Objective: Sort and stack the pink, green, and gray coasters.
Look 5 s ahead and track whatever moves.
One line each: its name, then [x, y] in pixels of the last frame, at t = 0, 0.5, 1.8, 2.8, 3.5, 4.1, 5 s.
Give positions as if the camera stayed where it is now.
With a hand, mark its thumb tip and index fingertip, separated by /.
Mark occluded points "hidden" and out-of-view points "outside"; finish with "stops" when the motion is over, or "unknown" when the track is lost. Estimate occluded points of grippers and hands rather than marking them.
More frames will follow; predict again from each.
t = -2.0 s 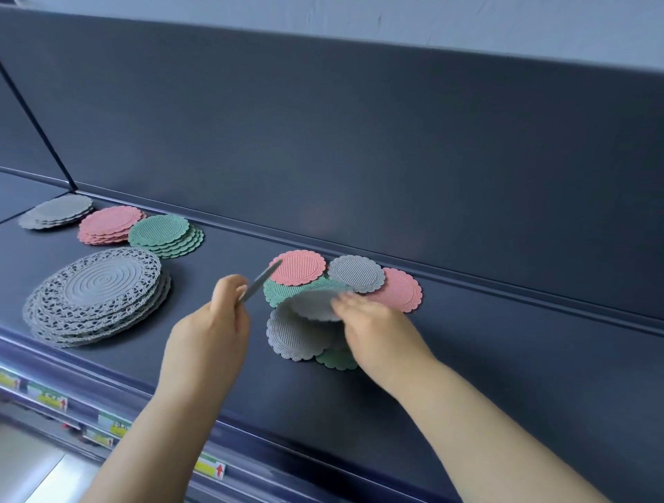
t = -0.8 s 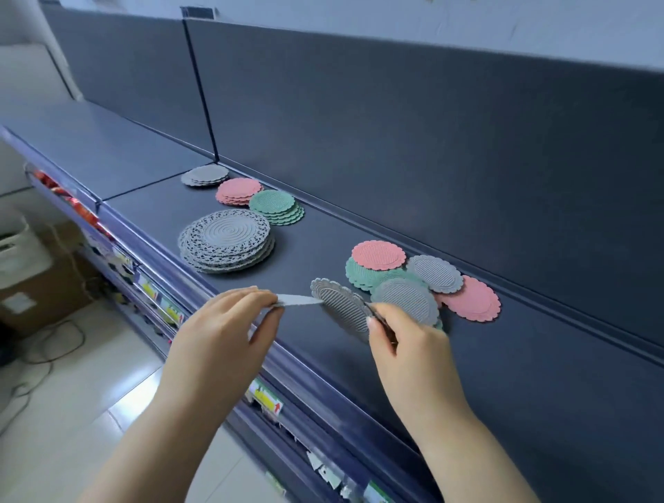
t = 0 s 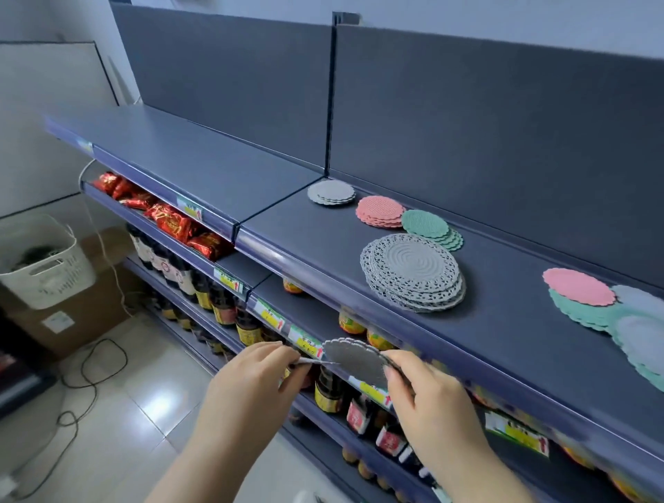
gray scalloped coaster: [311, 361] [279, 197] hidden hidden hidden hidden hidden
gray scalloped coasters: [356, 361] [325, 202] [337, 189] stops
left hand: [308, 366]/[297, 373] [270, 200]/[267, 206] [289, 180]/[295, 181] [334, 315]/[355, 321] [491, 435]/[516, 426] [654, 402]/outside outside/[647, 371]
right hand: [386, 367]/[379, 355] [341, 194]/[339, 193] [314, 183]/[323, 191] [349, 337]/[380, 324] [504, 461]/[523, 442] outside outside

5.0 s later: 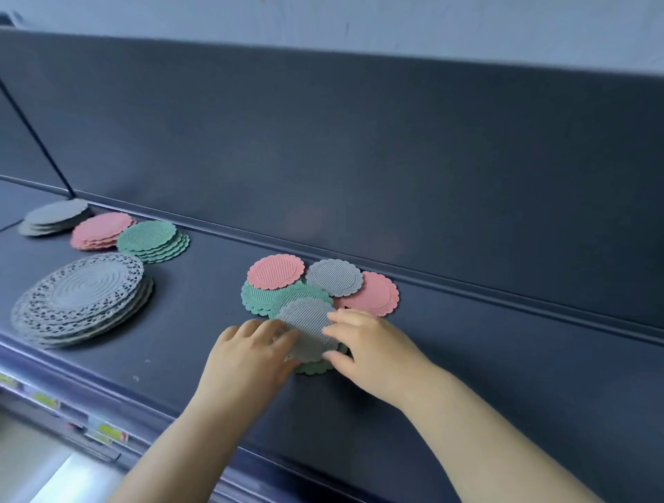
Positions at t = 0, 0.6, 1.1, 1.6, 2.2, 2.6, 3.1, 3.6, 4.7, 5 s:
gray scalloped coaster: [308, 327] [333, 331] [362, 340] [405, 345] [419, 341] [381, 335] [192, 351] [53, 316] [95, 203] [37, 191]
green scalloped coaster: hidden hidden [349, 368] [360, 338] [370, 344] [351, 327] [133, 353] outside [153, 237] [153, 237]
left hand: [294, 361]/[286, 349] [301, 350]/[302, 355] [347, 350]/[320, 353] [321, 373]/[332, 370] [370, 362]/[362, 366] [330, 341]/[329, 337] [117, 370]/[116, 358] outside [53, 228]/[73, 239] outside
right hand: [322, 347]/[319, 321] [344, 378]/[352, 374] [381, 384]/[392, 384] [442, 383]/[438, 370] [452, 372]/[454, 371] [412, 356]/[400, 334] [206, 375]/[203, 344] [23, 332]/[39, 308] [87, 211]/[94, 198] [33, 192]/[36, 179]

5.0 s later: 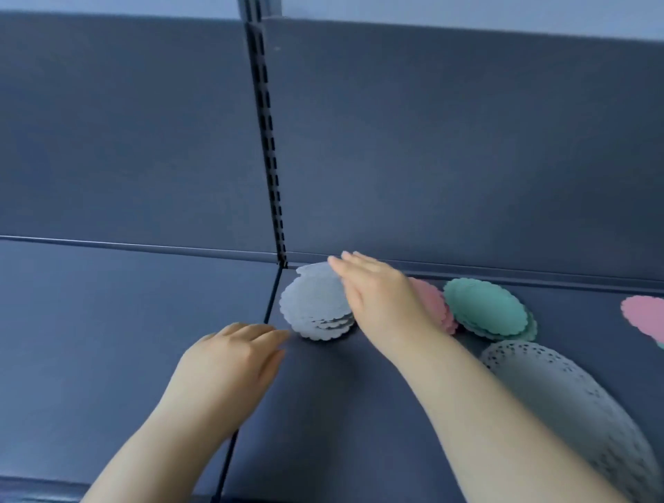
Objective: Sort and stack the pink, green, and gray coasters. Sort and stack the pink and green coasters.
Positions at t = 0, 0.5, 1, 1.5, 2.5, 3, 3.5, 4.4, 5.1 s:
gray scalloped coaster: [322, 271] [309, 286] stops
left hand: [280, 350]/[287, 349] [247, 352]/[261, 347] [442, 488]/[435, 472] outside outside outside outside outside outside
right hand: [352, 278]/[333, 256] [304, 327]/[300, 308] outside/[497, 467] outside outside outside outside outside outside

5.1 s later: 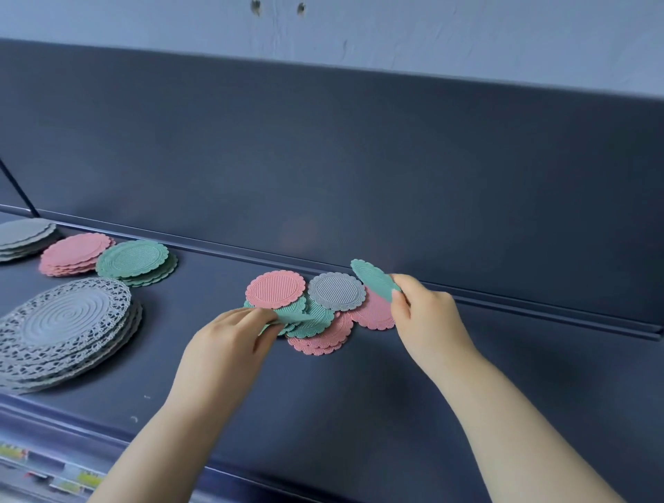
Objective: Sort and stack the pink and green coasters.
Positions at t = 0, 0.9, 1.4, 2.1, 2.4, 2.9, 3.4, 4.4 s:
green scalloped coaster: [375, 280] [337, 283] [418, 346] [264, 403] outside outside outside [5, 247]
green scalloped coaster: [282, 317] [263, 318] [354, 354] [139, 453] outside outside outside outside
gray scalloped coaster: [337, 291] [333, 286] [394, 339] [218, 415] outside outside outside [3, 234]
left hand: [276, 324]/[273, 327] [258, 325]/[258, 328] [350, 367]/[340, 367] [110, 502]/[124, 475] outside outside outside outside
right hand: [398, 288]/[386, 277] [373, 331]/[361, 310] [423, 357]/[437, 367] [255, 453]/[250, 436] outside outside outside outside

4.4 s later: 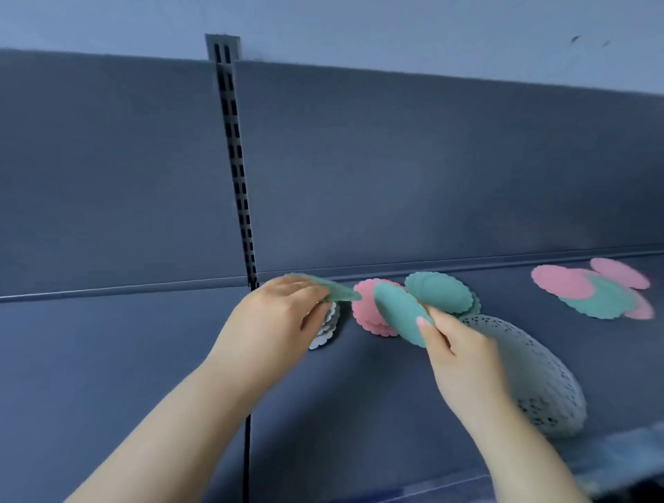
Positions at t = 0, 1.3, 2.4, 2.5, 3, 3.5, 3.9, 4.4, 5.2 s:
green scalloped coaster: [619, 291] [619, 291] [619, 291] [619, 291] [619, 291] [619, 291] [619, 291] [615, 292] outside
green ribbed coasters: [599, 302] [599, 302] [599, 302] [599, 302] [599, 302] [599, 302] [599, 302] [599, 302] [624, 294]
left hand: [324, 301]/[330, 301] [442, 343]/[434, 338] outside outside outside outside outside outside [646, 314]/[631, 304]
right hand: [422, 320]/[409, 323] [477, 296]/[462, 289] outside outside outside outside outside/[654, 282] [632, 299]/[636, 301] outside

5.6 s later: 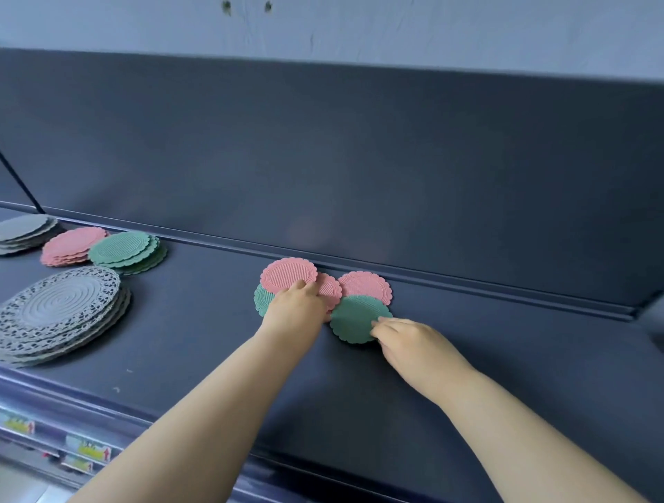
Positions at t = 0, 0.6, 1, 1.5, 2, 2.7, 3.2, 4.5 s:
green scalloped coaster: [360, 318] [398, 333] [415, 346] [459, 336] [279, 385] outside outside [67, 212]
pink scalloped coaster: [298, 319] [298, 319] [373, 346] [416, 311] [191, 413] outside outside [63, 236]
pink ribbed coaster: [288, 275] [317, 299] [331, 315] stops
green ribbed coasters: [266, 301] [287, 325] [316, 349] stops
left hand: [324, 307]/[331, 295] [330, 359]/[331, 364] [348, 382]/[358, 380] [377, 344]/[412, 319] [165, 450]/[191, 433] outside outside [49, 247]/[61, 249]
right hand: [392, 348]/[379, 342] [435, 348]/[425, 348] [435, 368]/[423, 362] [481, 341]/[474, 336] [321, 412]/[306, 386] outside outside [86, 232]/[92, 215]

